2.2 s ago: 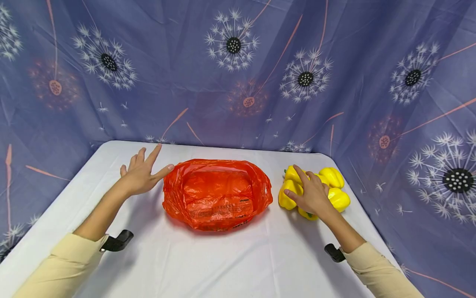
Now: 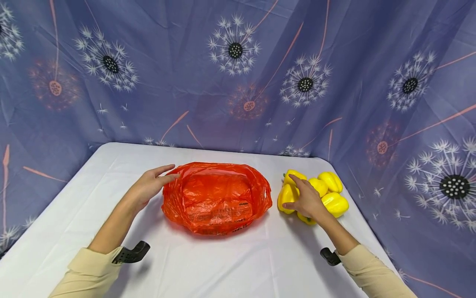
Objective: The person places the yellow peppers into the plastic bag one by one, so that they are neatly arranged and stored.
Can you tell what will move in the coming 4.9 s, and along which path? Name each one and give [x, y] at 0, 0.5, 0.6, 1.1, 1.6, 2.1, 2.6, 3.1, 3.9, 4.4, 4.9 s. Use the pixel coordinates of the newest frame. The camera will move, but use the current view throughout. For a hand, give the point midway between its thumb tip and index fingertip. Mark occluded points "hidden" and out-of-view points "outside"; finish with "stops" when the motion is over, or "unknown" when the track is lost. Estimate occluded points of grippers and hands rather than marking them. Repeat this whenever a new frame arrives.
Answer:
yellow bell pepper: [288, 199] [288, 199] [288, 199] [288, 198] [288, 198] [287, 197] [287, 198] [287, 198] [287, 196] [287, 190] [285, 179]
left hand: [174, 172] [173, 177] [174, 178] [174, 182] [173, 183] [173, 182] stops
right hand: [288, 191] [288, 192] [287, 192] [289, 196] [289, 198] [288, 197] [288, 198] [287, 198] [288, 196] [287, 189] [284, 179]

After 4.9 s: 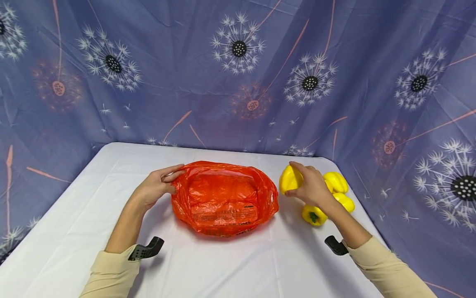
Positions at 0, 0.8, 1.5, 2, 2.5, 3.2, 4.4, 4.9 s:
yellow bell pepper: [290, 180] [271, 172] [248, 177] [233, 185] [224, 188] [213, 188] [209, 184] [208, 183]
right hand: [289, 179] [268, 171] [244, 176] [229, 185] [222, 187] [211, 187] [208, 184] [206, 184]

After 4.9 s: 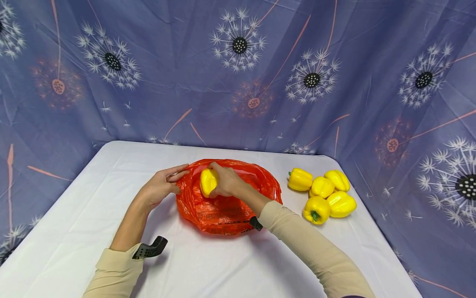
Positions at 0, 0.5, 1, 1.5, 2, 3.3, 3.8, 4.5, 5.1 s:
right hand: [207, 183] [207, 183] [208, 183] [211, 181] [217, 182] [254, 181] [271, 182] [294, 186] [307, 196]

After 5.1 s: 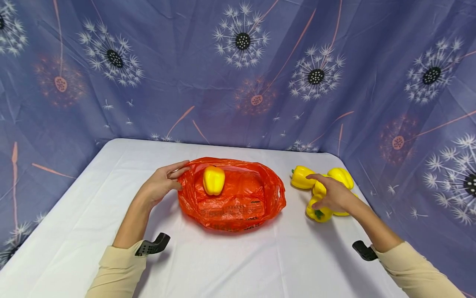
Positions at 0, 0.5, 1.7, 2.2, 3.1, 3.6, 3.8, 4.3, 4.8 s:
yellow bell pepper: [319, 209] [319, 208] [317, 207] [315, 206] [316, 208] [315, 208] [314, 209] [314, 209] [312, 202]
right hand: [310, 194] [320, 206] [318, 209] [317, 207] [319, 208] [314, 207] [315, 209] [315, 210] [311, 202]

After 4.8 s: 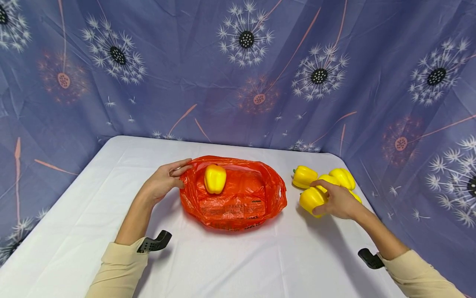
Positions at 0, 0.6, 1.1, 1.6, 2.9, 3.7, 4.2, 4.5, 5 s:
yellow bell pepper: [314, 202] [305, 182] [293, 175] [279, 173] [245, 179] [239, 178] stops
right hand: [313, 202] [305, 181] [293, 174] [278, 172] [243, 177] [237, 176] stops

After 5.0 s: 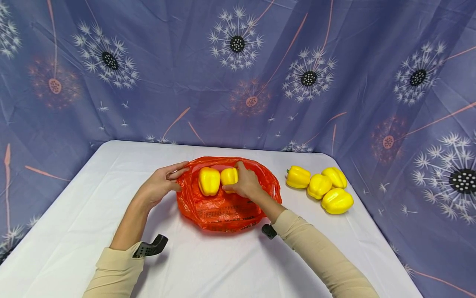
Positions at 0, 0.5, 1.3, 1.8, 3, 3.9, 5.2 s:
right hand: [228, 178] [231, 178] [231, 177] [231, 177] [242, 178] [277, 175] [327, 180]

